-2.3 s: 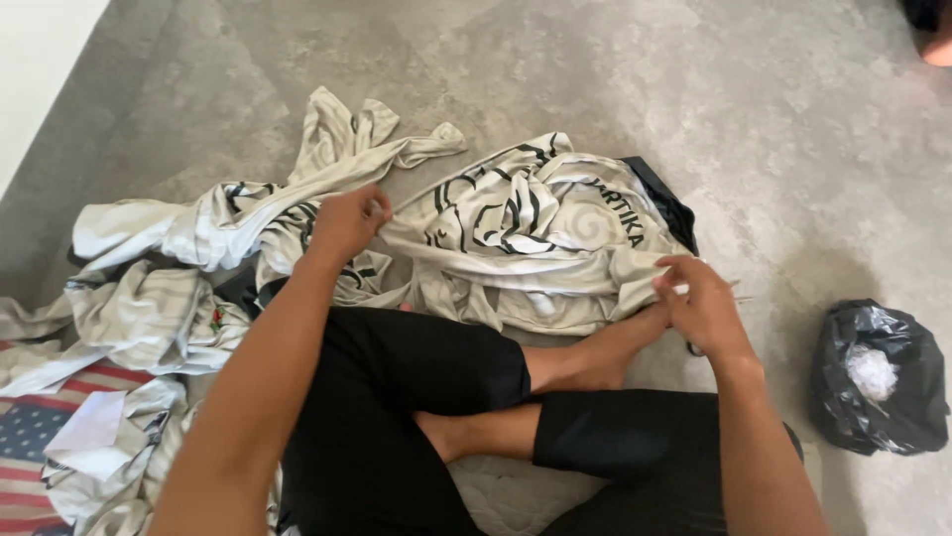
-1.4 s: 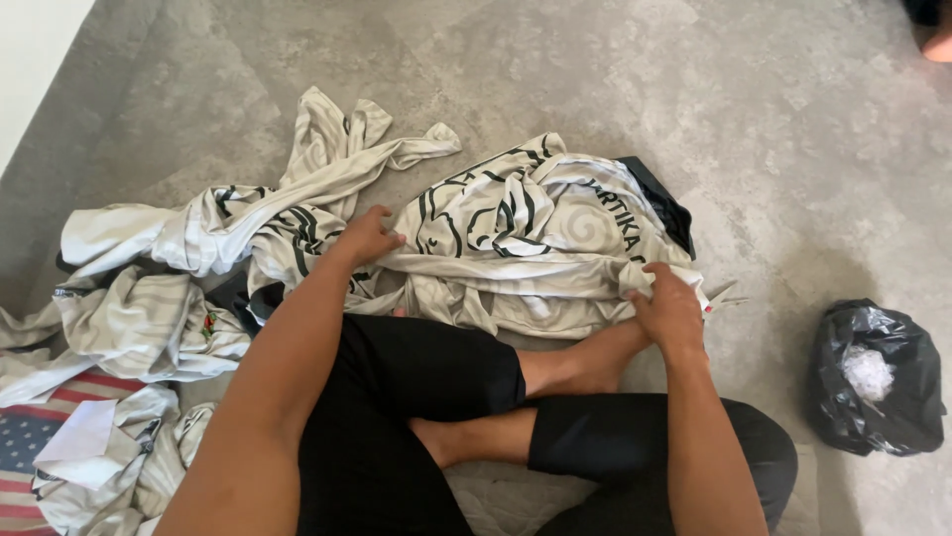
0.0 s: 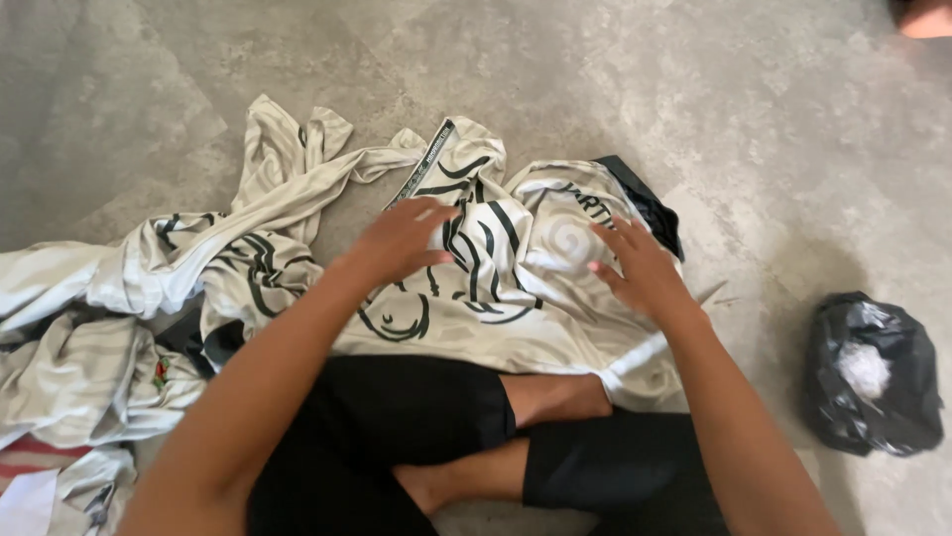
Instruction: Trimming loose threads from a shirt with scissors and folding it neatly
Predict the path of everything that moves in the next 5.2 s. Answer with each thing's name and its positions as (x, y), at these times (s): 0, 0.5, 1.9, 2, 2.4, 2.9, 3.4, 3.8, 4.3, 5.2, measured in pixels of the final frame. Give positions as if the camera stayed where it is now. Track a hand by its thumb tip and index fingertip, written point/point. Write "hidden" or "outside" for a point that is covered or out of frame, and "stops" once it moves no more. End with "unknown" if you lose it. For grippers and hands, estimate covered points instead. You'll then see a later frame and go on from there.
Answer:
cream long-sleeved shirt with dark print and collar: (513, 268) (532, 207) (537, 224) (539, 224) (546, 214) (548, 209) (544, 221) (549, 220) (537, 234) (539, 213)
left hand: (451, 264)/(456, 214) (451, 158)/(417, 112) (369, 309)/(376, 297) (379, 296)/(380, 284) (359, 269)/(352, 259) (345, 251)/(341, 243) (343, 293)/(353, 285) (332, 289)/(331, 276) (331, 313)/(338, 298) (452, 237)/(443, 192)
right hand: (592, 266)/(591, 227) (593, 181)/(617, 149) (651, 320)/(643, 310) (649, 312)/(646, 302) (696, 321)/(696, 288) (733, 281)/(756, 295) (727, 294)/(745, 285) (831, 320)/(885, 300) (693, 360)/(688, 331) (639, 239)/(650, 207)

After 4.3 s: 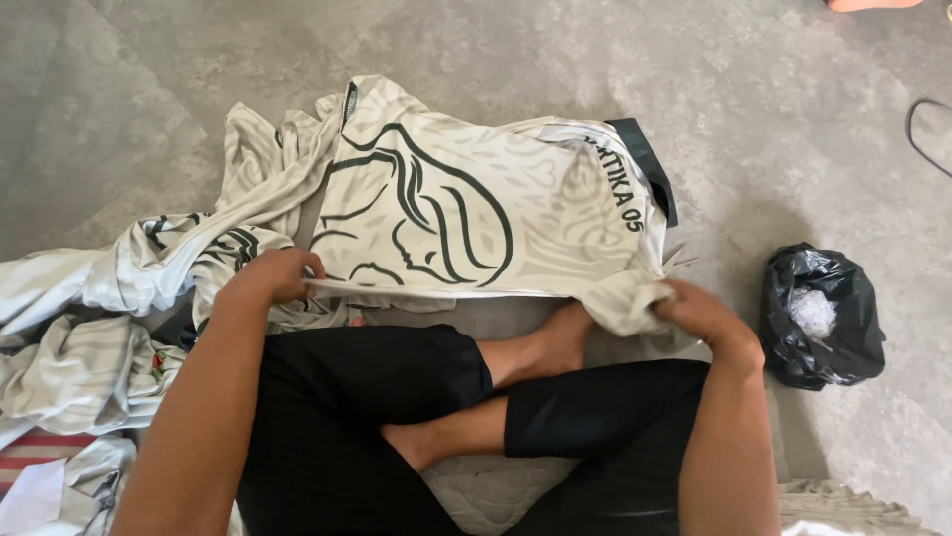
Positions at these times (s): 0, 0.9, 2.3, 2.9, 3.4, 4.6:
cream long-sleeved shirt with dark print and collar: (498, 205) (502, 190) (492, 151) (495, 152) (493, 147) (491, 155)
left hand: (314, 294)/(320, 281) (422, 216)/(411, 177) (338, 250)/(343, 234) (382, 233)/(368, 191) (394, 226)/(381, 179) (388, 233)/(359, 187)
right hand: (646, 307)/(644, 284) (596, 208)/(605, 178) (607, 253)/(607, 254) (619, 213)/(637, 188) (607, 210)/(615, 183) (599, 214)/(616, 181)

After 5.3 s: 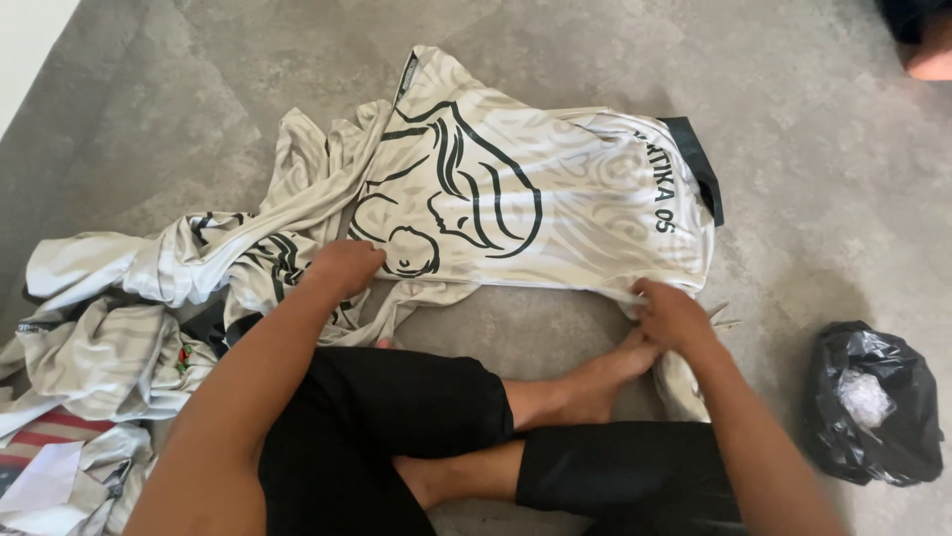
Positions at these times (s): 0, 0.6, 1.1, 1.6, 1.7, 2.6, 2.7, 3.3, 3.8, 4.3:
left hand: (369, 279)/(372, 264) (366, 262)/(365, 254) (352, 253)/(355, 248) (362, 246)/(363, 234) (366, 243)/(363, 234) (368, 225)/(358, 222) (366, 223)/(359, 218) (366, 224)/(357, 219) (367, 228)/(344, 210) (363, 233)/(345, 202)
right hand: (640, 310)/(636, 293) (682, 321)/(682, 311) (699, 318)/(695, 298) (680, 306)/(683, 286) (665, 329)/(684, 290) (676, 323)/(692, 279) (702, 298)/(711, 270) (680, 285)/(693, 277) (681, 275)/(741, 245) (698, 287)/(707, 276)

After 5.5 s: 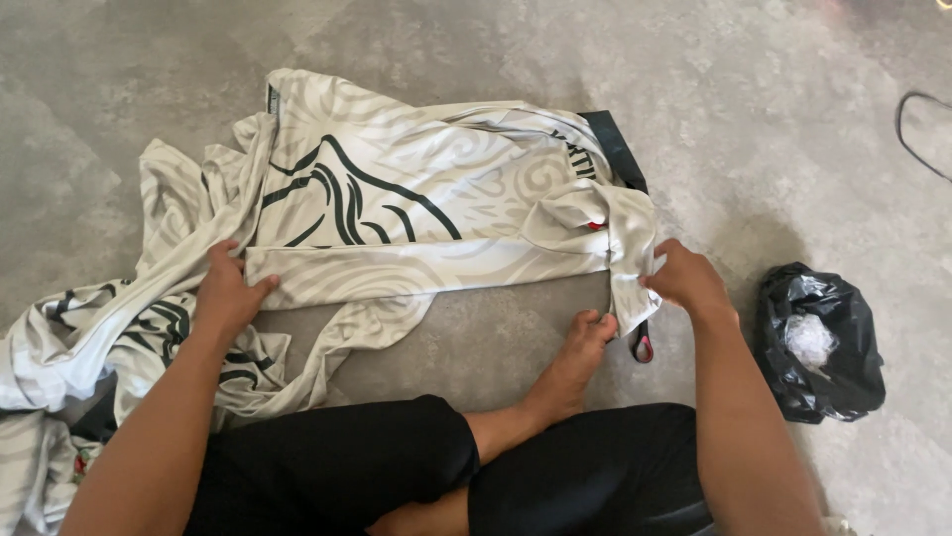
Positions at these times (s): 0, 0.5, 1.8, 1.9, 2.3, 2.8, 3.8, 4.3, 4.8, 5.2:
cream long-sleeved shirt with dark print and collar: (439, 199) (458, 195) (457, 208) stops
left hand: (276, 280)/(232, 247) (284, 282)/(281, 250) (262, 262)/(257, 256) (263, 263)/(255, 258) (273, 273)/(243, 249) (260, 285)/(237, 254) (269, 275)/(249, 249) (260, 268)/(238, 251) (268, 308)/(238, 277) (262, 307)/(249, 302)
right hand: (639, 283)/(657, 257) (670, 207)/(674, 185) (652, 251)/(656, 256) (648, 251)/(653, 254) (649, 276)/(654, 257) (652, 278)/(655, 283) (650, 263)/(655, 265) (649, 256)/(656, 259) (654, 276)/(660, 273) (648, 269)/(656, 271)

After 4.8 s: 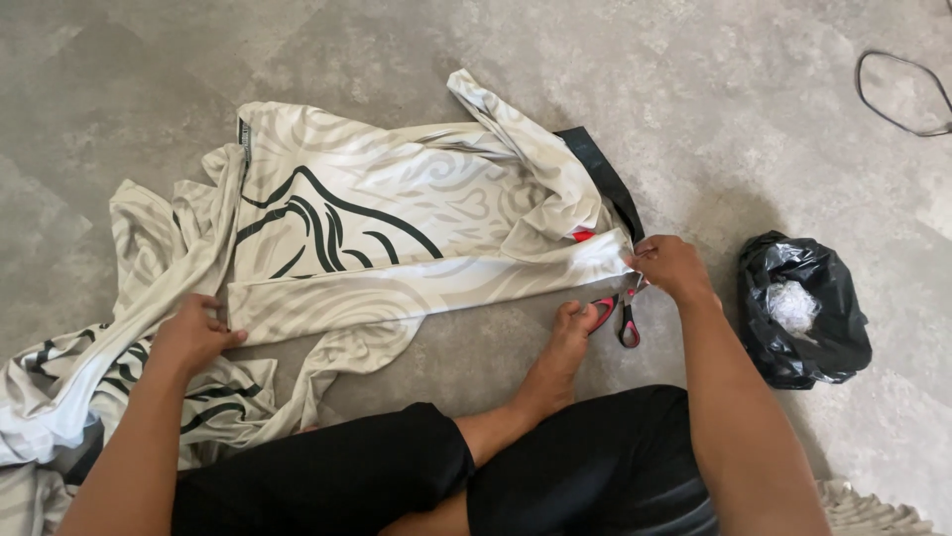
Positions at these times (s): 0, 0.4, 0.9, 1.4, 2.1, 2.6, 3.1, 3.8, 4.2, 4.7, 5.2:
left hand: (248, 336)/(216, 309) (242, 336)/(229, 332) (243, 330)/(228, 333) (289, 318)/(271, 302) (252, 308)/(254, 279) (240, 286)/(226, 273) (301, 307)/(264, 292) (254, 282)/(229, 273) (248, 274)/(226, 274) (241, 276)/(229, 276) (230, 284)/(204, 276)
right hand: (629, 262)/(636, 257) (622, 255)/(631, 256) (623, 245)/(632, 263) (590, 273)/(588, 264) (551, 272)/(540, 259) (498, 268)/(495, 254) (488, 290)/(487, 276) stops

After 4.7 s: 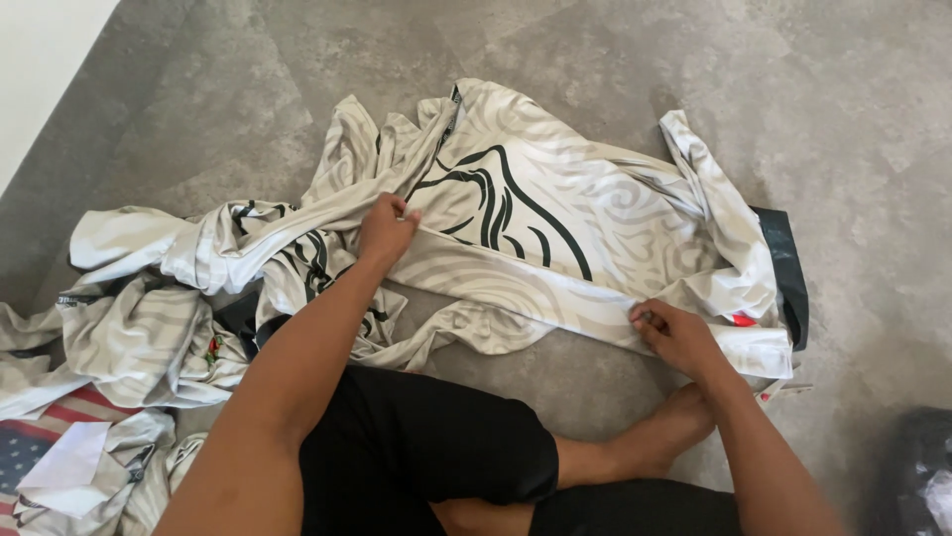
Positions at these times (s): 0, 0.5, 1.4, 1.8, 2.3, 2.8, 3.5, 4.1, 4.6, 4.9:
left hand: (418, 216)/(406, 212) (409, 220)/(394, 204) (473, 233)/(468, 195) (472, 209)/(463, 183) (491, 199)/(488, 200) (702, 330)/(703, 329) outside outside (603, 356)/(639, 307) (472, 326)/(468, 275)
right hand: (637, 328)/(633, 320) (636, 327)/(632, 319) (635, 329)/(634, 320) (635, 325)/(638, 319) (640, 331)/(637, 319) (792, 390)/(812, 353) outside outside/(928, 505) (876, 393)/(893, 377) (637, 384)/(668, 347)

